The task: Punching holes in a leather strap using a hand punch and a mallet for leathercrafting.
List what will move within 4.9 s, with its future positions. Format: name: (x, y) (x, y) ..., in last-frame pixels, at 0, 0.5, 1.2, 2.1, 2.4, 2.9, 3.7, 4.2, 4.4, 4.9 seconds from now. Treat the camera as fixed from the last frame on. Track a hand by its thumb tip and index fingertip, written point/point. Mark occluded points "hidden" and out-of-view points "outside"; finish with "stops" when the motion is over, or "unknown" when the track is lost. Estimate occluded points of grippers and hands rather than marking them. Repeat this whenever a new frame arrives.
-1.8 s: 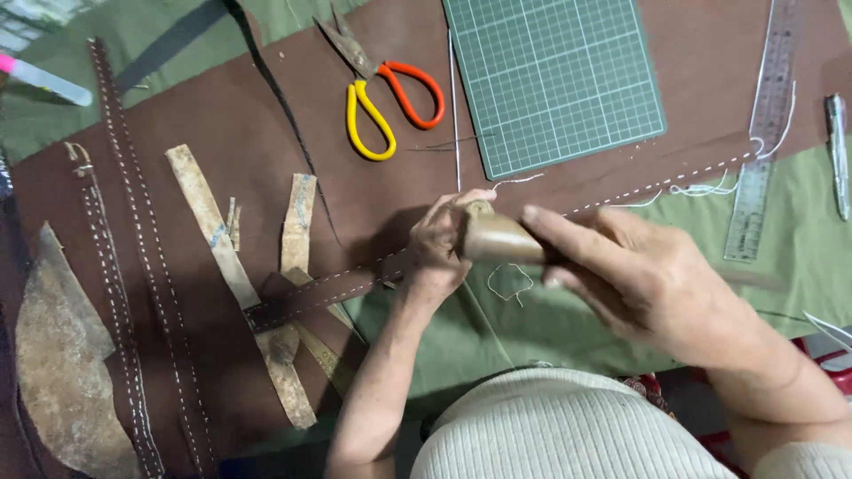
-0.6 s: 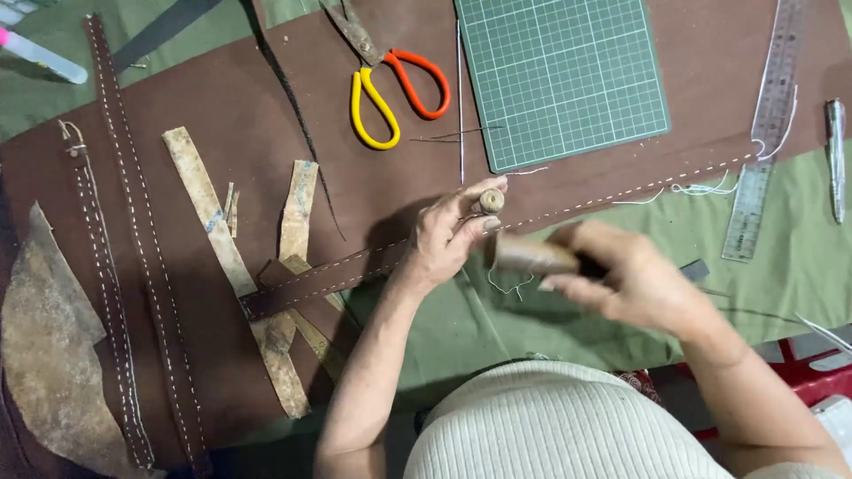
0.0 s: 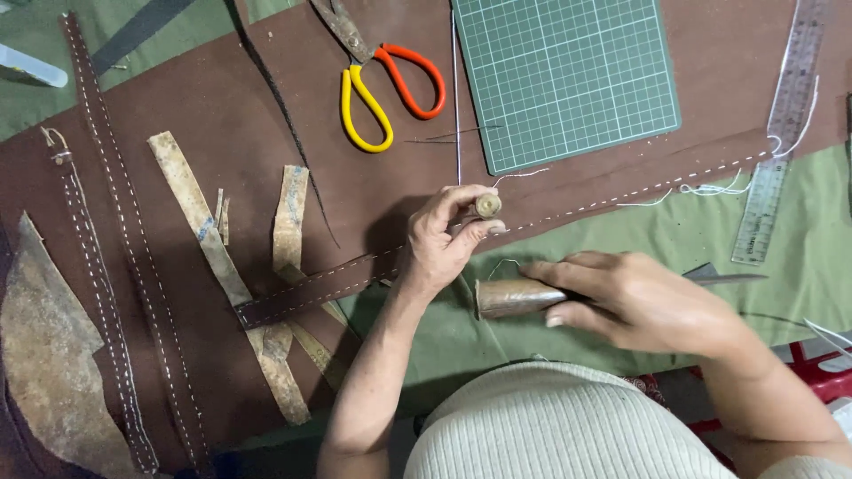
wooden-handled metal file used as a mallet: (566, 293) (548, 228) (559, 294) (532, 289) (527, 286) (525, 286) (523, 285) stops
wooden-handled awl punch: (485, 208) (486, 208) (487, 208) (524, 227) (534, 208) (477, 187) (467, 209) (473, 210) (478, 202) (461, 195)
left hand: (503, 225)/(490, 195) (499, 222)/(493, 214) (512, 224)/(501, 194) (492, 232)/(492, 155) (525, 222)/(540, 184) (500, 206)/(476, 174) (500, 221)/(472, 196) (499, 225)/(478, 198) (500, 215)/(492, 185) (484, 209)/(471, 177)
right hand: (548, 314)/(525, 265) (520, 245)/(510, 179) (524, 321)/(526, 282) (504, 313)/(506, 280) (500, 310)/(500, 277) stops

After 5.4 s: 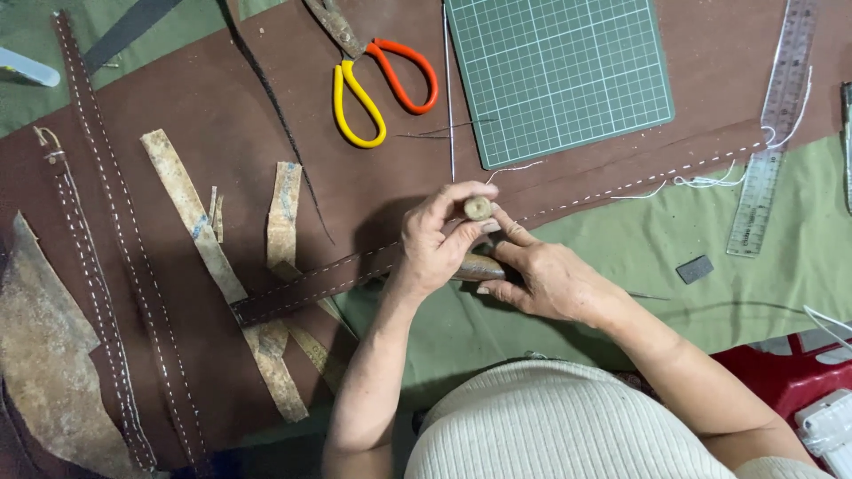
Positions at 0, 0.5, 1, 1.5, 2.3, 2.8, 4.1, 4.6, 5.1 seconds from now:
wooden-handled metal file used as a mallet: (509, 273) (507, 272) (507, 274) (505, 271) (498, 279) (496, 277) (532, 268) stops
wooden-handled awl punch: (477, 210) (462, 201) (479, 212) (458, 209) (474, 207) (485, 193) (534, 179) (520, 206) (519, 193)
left hand: (498, 221)/(490, 188) (485, 209)/(471, 180) (501, 221)/(495, 191) (480, 216)/(463, 180) (502, 217)/(499, 175) (517, 211)/(492, 179) (477, 223)/(474, 201) (482, 222)/(482, 206) (481, 224)/(478, 207)
right hand: (490, 291)/(487, 260) (490, 289)/(492, 264) (489, 293)/(492, 265) (488, 291)/(489, 261) (486, 298)/(492, 271) (485, 297)/(491, 271) (508, 190)/(541, 160) (517, 221)/(512, 179) (513, 203)/(537, 168)

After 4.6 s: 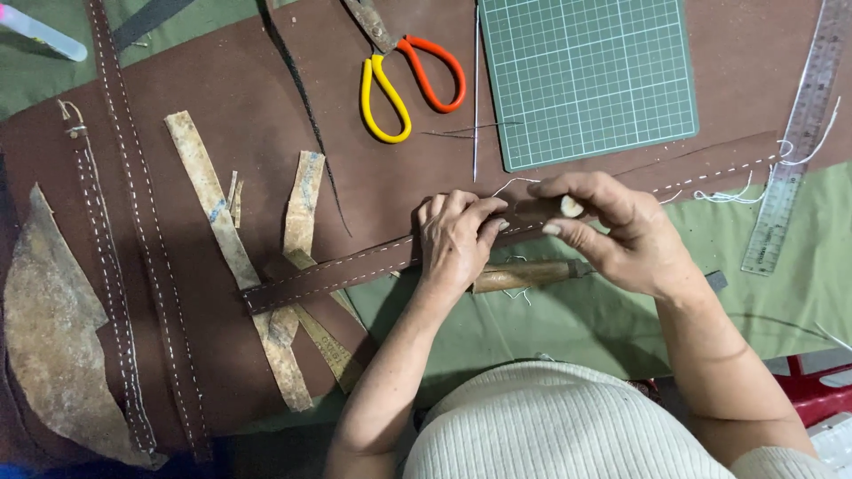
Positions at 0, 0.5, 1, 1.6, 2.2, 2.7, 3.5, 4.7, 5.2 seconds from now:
wooden-handled awl punch: (549, 209) (545, 197) (566, 235) (558, 252) (558, 258) (550, 238) (545, 249) (545, 234) (602, 250)
left hand: (500, 224)/(501, 208) (498, 226)/(497, 209) (489, 219)/(495, 214) (491, 220)/(496, 205) (489, 220)/(489, 211) (490, 221)/(489, 211) (491, 221)/(489, 213) (489, 222)/(490, 214) (484, 218)/(486, 212)
right hand: (544, 224)/(542, 182) (538, 206)/(565, 173) (568, 257)/(584, 246) (565, 257)/(561, 245) (551, 273)/(552, 249) (529, 244)/(544, 219) (530, 265)/(523, 255) (518, 242)/(525, 215) (594, 267)/(624, 248)

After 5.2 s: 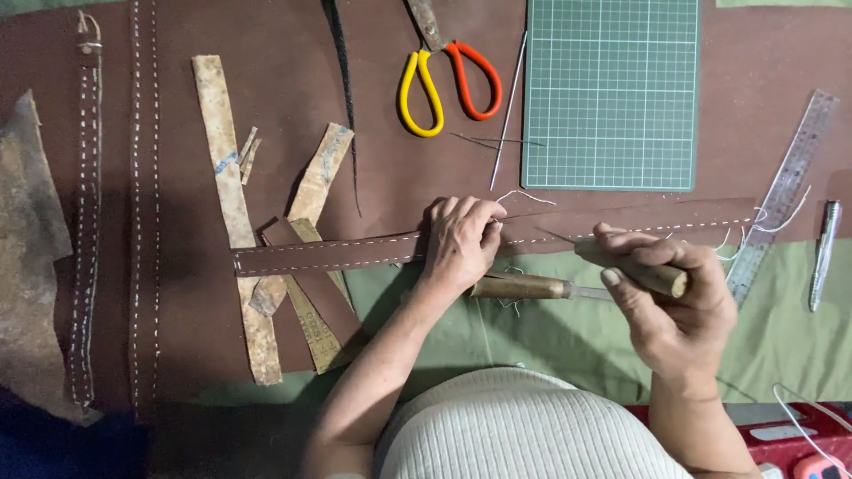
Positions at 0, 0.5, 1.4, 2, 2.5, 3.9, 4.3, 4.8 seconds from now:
wooden-handled awl punch: (623, 265) (587, 272) (576, 264) (574, 264) (666, 240) hidden hidden hidden
brown stitched leather strap with loose white threads: (506, 233) (506, 233) (506, 233) (506, 233) (506, 233) (474, 221) (450, 215) (455, 216)
left hand: (496, 223)/(501, 217) (498, 230)/(503, 219) (499, 230)/(503, 221) (498, 230)/(502, 221) (343, 215)/(347, 206) (314, 238)/(309, 230) (337, 214)/(334, 202) (444, 188)/(438, 187)
right hand: (612, 280)/(646, 265) (565, 277)/(598, 273) (553, 264)/(583, 259) (551, 266)/(579, 262) (632, 222)/(650, 224) (576, 214)/(576, 200) (554, 204)/(559, 180) (523, 235)/(521, 202)

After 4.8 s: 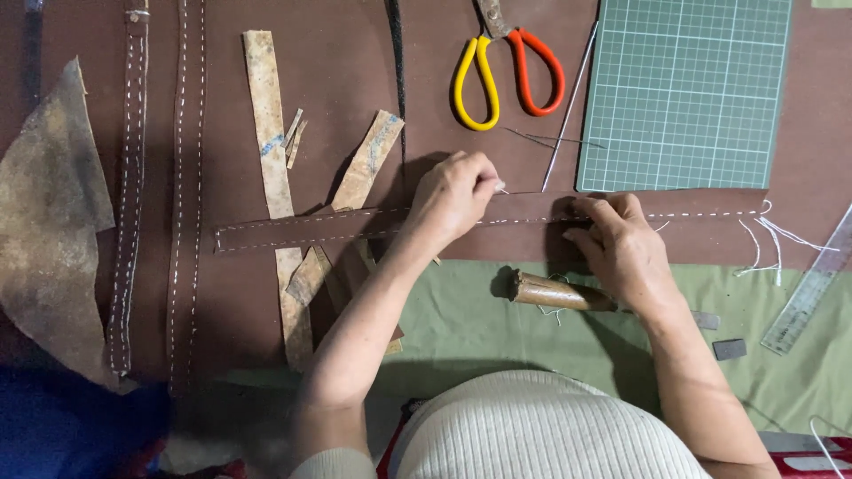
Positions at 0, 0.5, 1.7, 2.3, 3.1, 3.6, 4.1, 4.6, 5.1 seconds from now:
wooden-handled awl punch: hidden hidden hidden hidden (656, 256) (651, 223) (597, 166) (588, 163) (585, 161)
left hand: (493, 183)/(488, 182) (494, 194)/(488, 191) (493, 209)/(483, 192) (466, 140)/(461, 137) (500, 220)/(479, 203) stops
right hand: (573, 238)/(575, 203) (573, 239)/(576, 203) (579, 238)/(582, 204) (578, 238)/(582, 204) (627, 251)/(635, 257) (586, 227)/(592, 211) (538, 181)/(550, 175) (528, 179)/(538, 179) (524, 179)/(531, 179)

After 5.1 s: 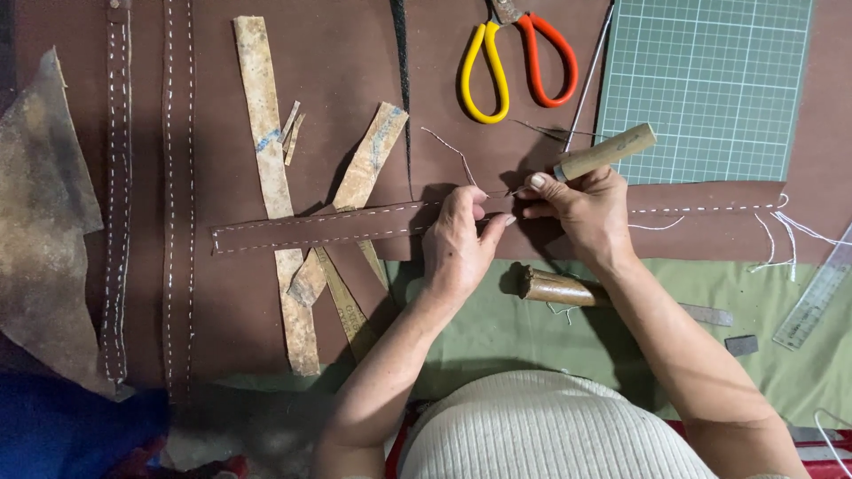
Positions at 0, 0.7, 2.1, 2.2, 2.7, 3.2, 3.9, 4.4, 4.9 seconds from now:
wooden-handled metal file used as a mallet: (599, 295) (599, 295) (579, 286) (582, 287) (678, 280) (635, 265) (630, 313) (594, 305) (597, 319)
wooden-handled awl punch: (595, 157) (594, 157) (547, 177) (543, 178) (531, 190) (534, 206) (508, 180) (511, 182) (536, 212)
brown stitched leather strap with loose white threads: (498, 206) (498, 206) (526, 246) stops
left hand: (508, 220)/(481, 199) (507, 221)/(480, 201) (546, 191)/(543, 171) (550, 194)/(538, 167) (534, 202)/(533, 183) (538, 206)/(537, 195) (526, 196)/(517, 169) (532, 202)/(516, 172) (499, 213)/(491, 192)
right hand: (532, 176)/(538, 176) (529, 179)/(542, 180) (572, 300)/(571, 252) (576, 305)/(577, 260) (632, 284)/(669, 206) (592, 229)/(595, 150) (588, 323)/(588, 251) (559, 299)/(553, 258) (524, 218)/(511, 198)

